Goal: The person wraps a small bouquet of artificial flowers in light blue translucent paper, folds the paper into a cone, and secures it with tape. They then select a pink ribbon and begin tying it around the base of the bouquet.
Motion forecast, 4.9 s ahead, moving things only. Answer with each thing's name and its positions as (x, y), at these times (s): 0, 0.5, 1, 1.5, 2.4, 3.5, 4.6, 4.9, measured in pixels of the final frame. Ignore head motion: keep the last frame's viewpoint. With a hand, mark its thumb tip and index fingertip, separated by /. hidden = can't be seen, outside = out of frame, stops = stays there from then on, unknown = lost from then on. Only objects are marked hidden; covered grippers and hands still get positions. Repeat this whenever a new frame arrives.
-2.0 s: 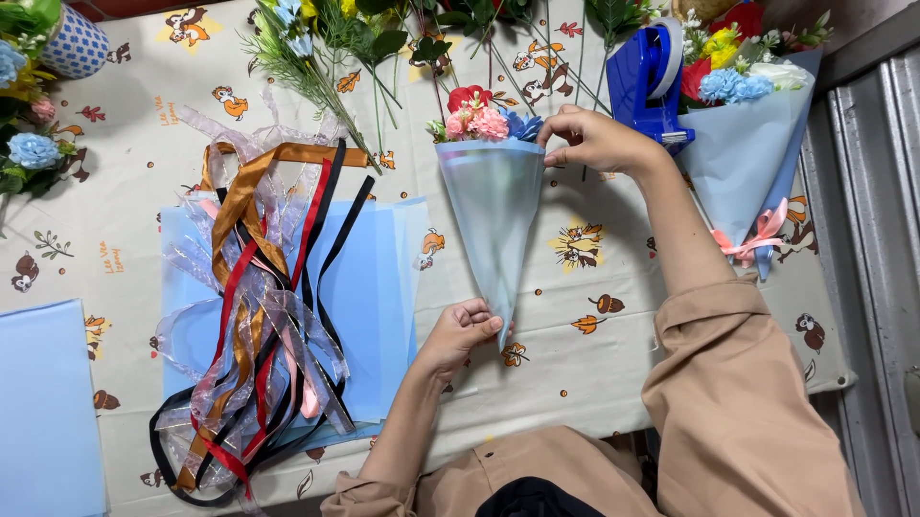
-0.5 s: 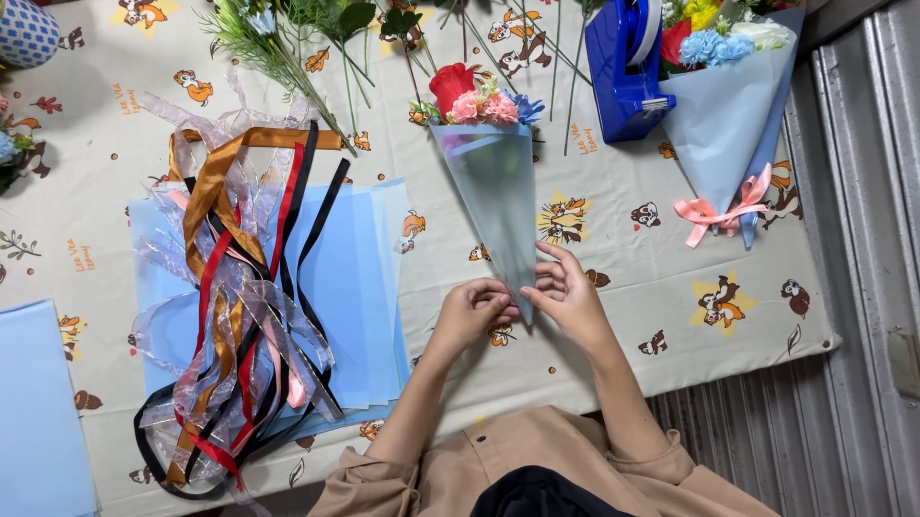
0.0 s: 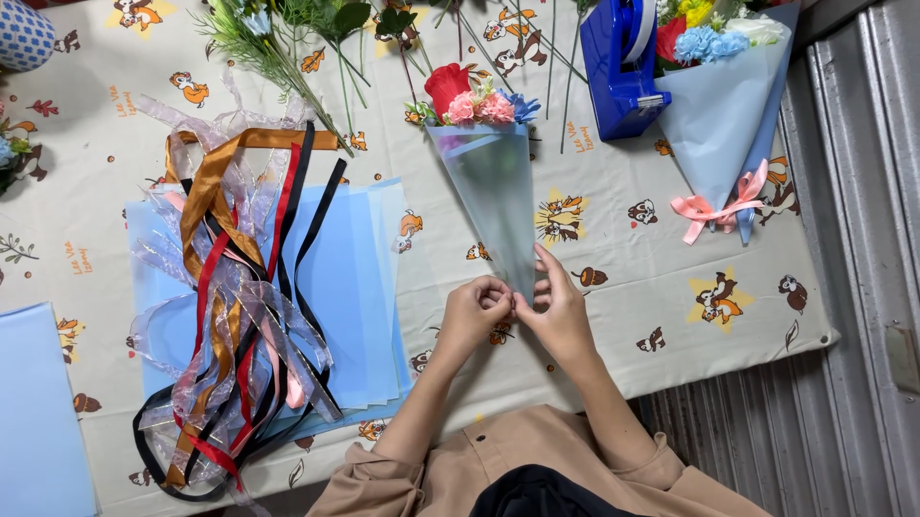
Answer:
left hand: (511, 301)/(511, 297) (510, 296)/(512, 293) (508, 287)/(511, 283) (510, 296)/(513, 292) (506, 294)/(516, 288) (520, 285)/(520, 285) (502, 283)/(510, 264) (496, 275)/(488, 253)
right hand: (519, 298)/(541, 247) (521, 292)/(532, 273) (518, 285)/(535, 260) (521, 295)/(546, 267) (536, 284)/(554, 254) (529, 280)/(548, 242) (524, 280)/(528, 264) (524, 282)/(542, 273)

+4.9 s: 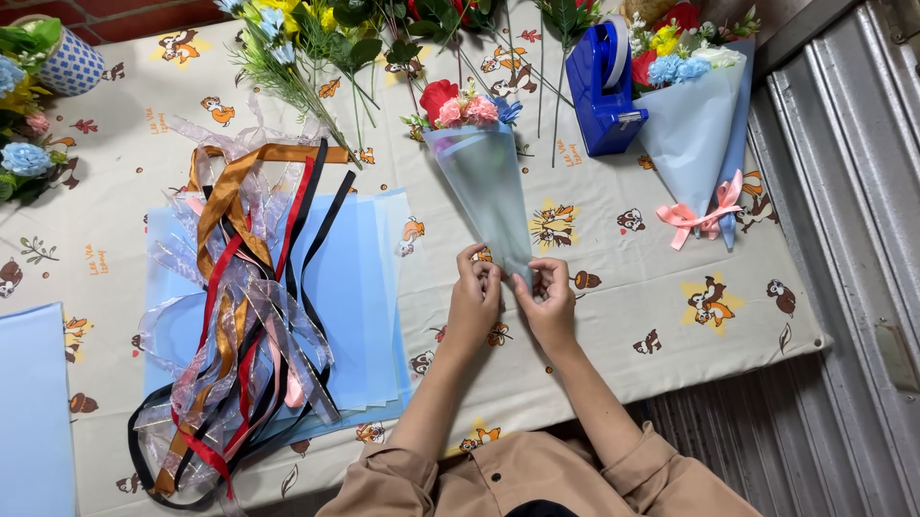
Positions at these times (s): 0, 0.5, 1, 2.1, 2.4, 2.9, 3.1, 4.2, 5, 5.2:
small bouquet in light blue paper cone: (482, 175) (481, 176) (482, 176) (482, 179) (482, 186) (492, 184) (509, 182) (520, 135) (490, 151) (492, 149)
left hand: (490, 269)/(482, 249) (510, 284)/(497, 262) (515, 286)/(501, 269) (516, 282)/(497, 269) (467, 220)/(461, 219) (405, 127)/(457, 121) (373, 83)/(459, 91) unknown
right hand: (517, 278)/(534, 269) (515, 280)/(536, 253) (525, 284)/(529, 271) (519, 289)/(524, 272) (517, 296)/(517, 284) (512, 308)/(520, 301) (520, 278)/(525, 274) (507, 263)/(520, 262) (497, 264)/(504, 252) (497, 267)/(502, 252)

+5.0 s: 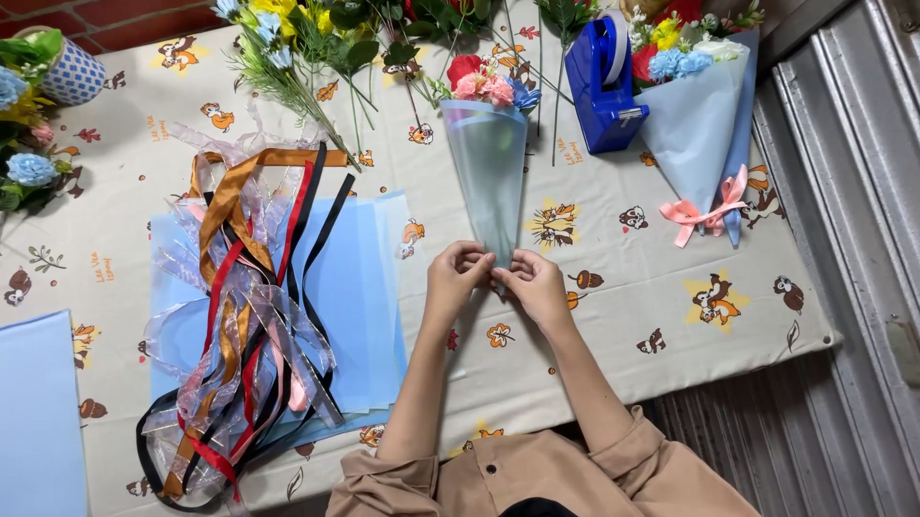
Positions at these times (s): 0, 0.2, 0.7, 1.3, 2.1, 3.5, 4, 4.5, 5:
left hand: (494, 258)/(484, 251) (496, 255)/(487, 253) (495, 253)/(488, 254) (505, 255)/(505, 245) (511, 256)/(496, 247) (508, 269)/(501, 269) (507, 267)/(501, 268) (508, 273)/(506, 271) (513, 273)/(512, 276)
right hand: (497, 272)/(504, 259) (497, 274)/(502, 259) (518, 245)/(515, 220) (518, 241)/(524, 219) (522, 244)/(518, 233) (520, 250)/(535, 222) (510, 269)/(531, 232) (512, 277)/(531, 242) (528, 278)/(536, 250)

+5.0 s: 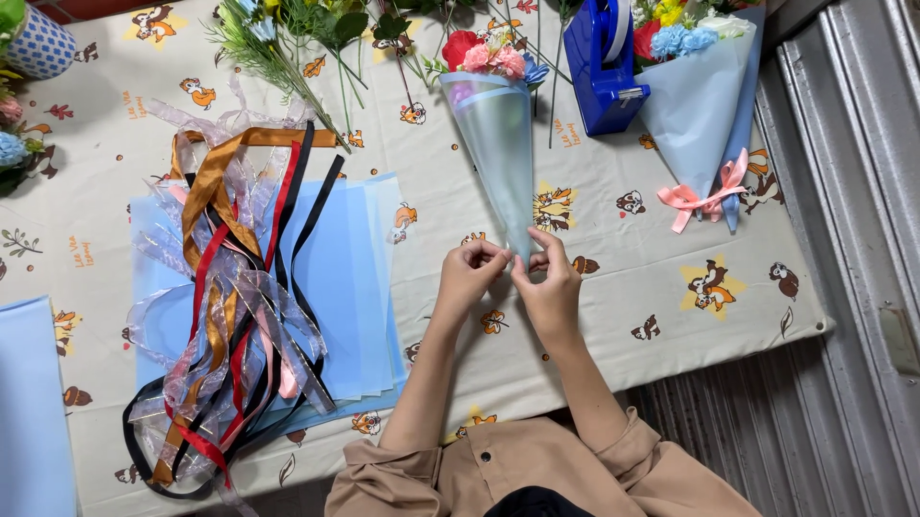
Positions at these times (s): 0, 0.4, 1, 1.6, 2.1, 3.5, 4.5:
small bouquet in light blue paper cone: (493, 135) (489, 135) (492, 130) (491, 127) (493, 130) (480, 142) (461, 144)
left hand: (508, 255)/(507, 258) (509, 252)/(508, 254) (507, 250)/(504, 255) (513, 247)/(509, 248) (519, 249)/(518, 247) (504, 254)/(489, 248) (463, 276)/(429, 253)
right hand: (524, 261)/(533, 232) (517, 257)/(520, 239) (519, 255)/(538, 222) (531, 250)/(524, 227) (525, 247)/(531, 228) (508, 270)/(514, 241) (498, 255)/(493, 236)

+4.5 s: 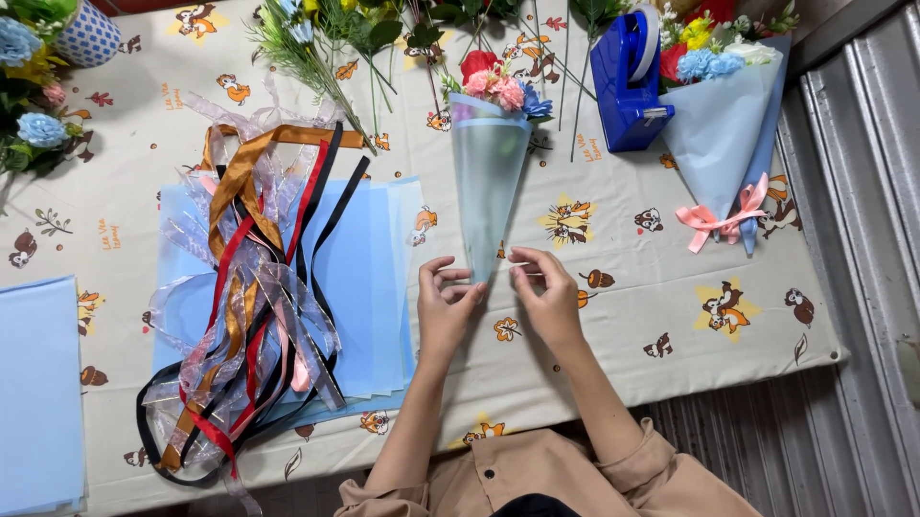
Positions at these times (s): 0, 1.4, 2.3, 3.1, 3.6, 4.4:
left hand: (482, 286)/(449, 262) (481, 287)/(436, 265) (480, 281)/(468, 275) (476, 284)/(453, 267) (476, 282)/(451, 266) (478, 280)/(469, 282)
right hand: (519, 269)/(515, 249) (477, 268)/(465, 272) (570, 152)/(562, 143) (464, 256)/(470, 254) (461, 250)/(461, 243) (676, 95)/(668, 87)

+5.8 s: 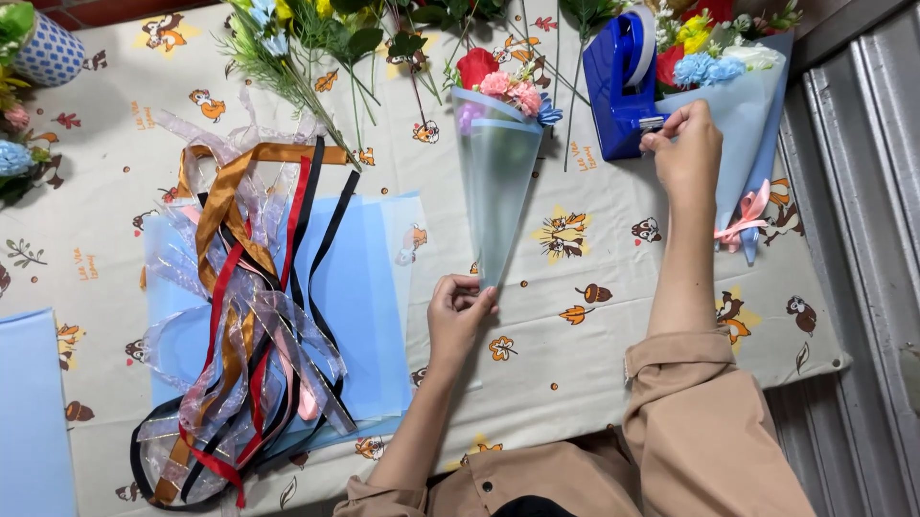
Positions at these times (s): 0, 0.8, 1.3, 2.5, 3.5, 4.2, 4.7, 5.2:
small bouquet in light blue paper cone: (497, 155) (495, 158) (493, 162) (490, 166) (491, 166) (496, 177) stops
left hand: (493, 289)/(480, 287) (489, 294)/(478, 288) (485, 296)/(476, 293) (486, 300)/(450, 288) (494, 302)/(446, 289) (498, 306)/(487, 300) (457, 205)/(450, 199) (444, 138)/(433, 123)
right hand: (649, 137)/(669, 128) (593, 215)/(591, 217) (562, 247)/(560, 249) (468, 292)/(477, 290) (484, 287)/(477, 289) (553, 224)/(544, 218) (493, 316)/(524, 285) (507, 300)/(525, 254)

